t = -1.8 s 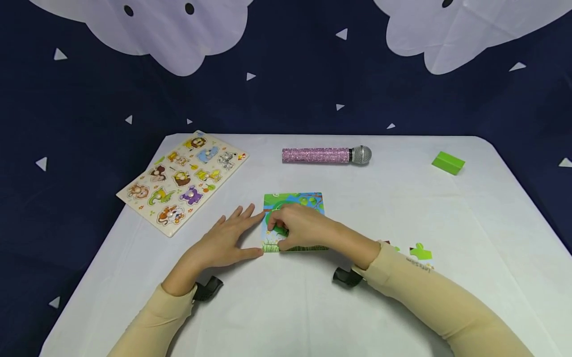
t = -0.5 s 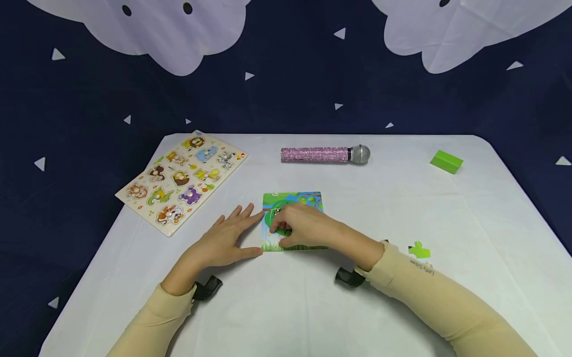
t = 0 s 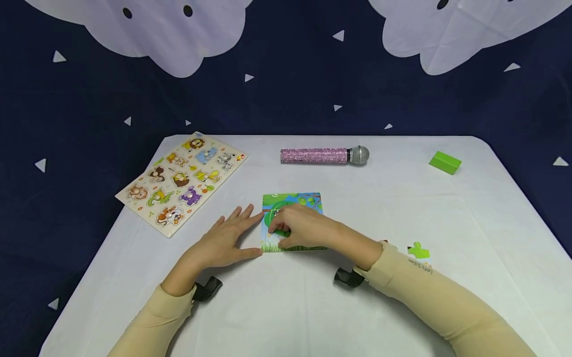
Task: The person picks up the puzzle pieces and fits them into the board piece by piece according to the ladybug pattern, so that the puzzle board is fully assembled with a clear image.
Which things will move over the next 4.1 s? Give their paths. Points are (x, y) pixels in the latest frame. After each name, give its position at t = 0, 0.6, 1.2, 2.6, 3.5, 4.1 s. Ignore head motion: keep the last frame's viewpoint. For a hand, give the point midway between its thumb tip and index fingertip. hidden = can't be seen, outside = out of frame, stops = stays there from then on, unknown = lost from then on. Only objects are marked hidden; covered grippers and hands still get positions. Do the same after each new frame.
puzzle piece with ladybug legs: (386, 251) (386, 251) (386, 251) (383, 251) (378, 251) (362, 245)
right hand: (275, 242) (275, 241) (317, 233) (379, 255) (375, 256) (361, 249)

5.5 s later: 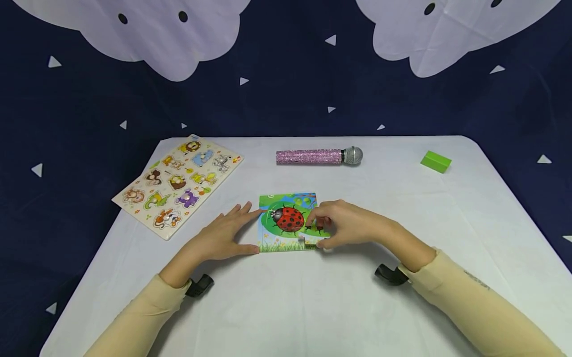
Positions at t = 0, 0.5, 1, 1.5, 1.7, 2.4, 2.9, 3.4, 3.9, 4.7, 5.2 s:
puzzle piece with ladybug legs: (314, 235) (300, 234) (292, 236) stops
right hand: (314, 237) (299, 237) (292, 240) (290, 242) (290, 243) (289, 242) (292, 240) (329, 230) (368, 233) (404, 251) (410, 257)

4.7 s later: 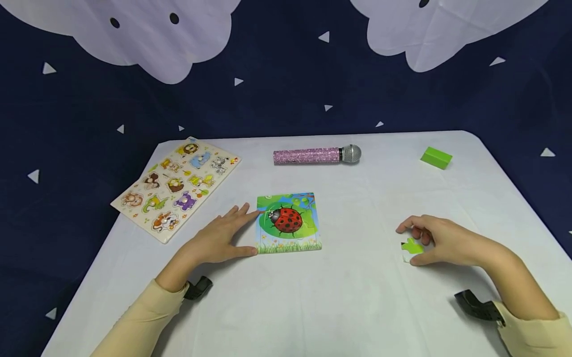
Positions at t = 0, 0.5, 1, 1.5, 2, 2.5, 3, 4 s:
lime green and white corner puzzle piece: (413, 250) (413, 250) (411, 252) (406, 250) (393, 243) (370, 237) (354, 233) (314, 233)
right hand: (404, 249) (410, 256) (410, 259) (405, 256) (393, 248) (373, 242) (357, 236) (317, 235)

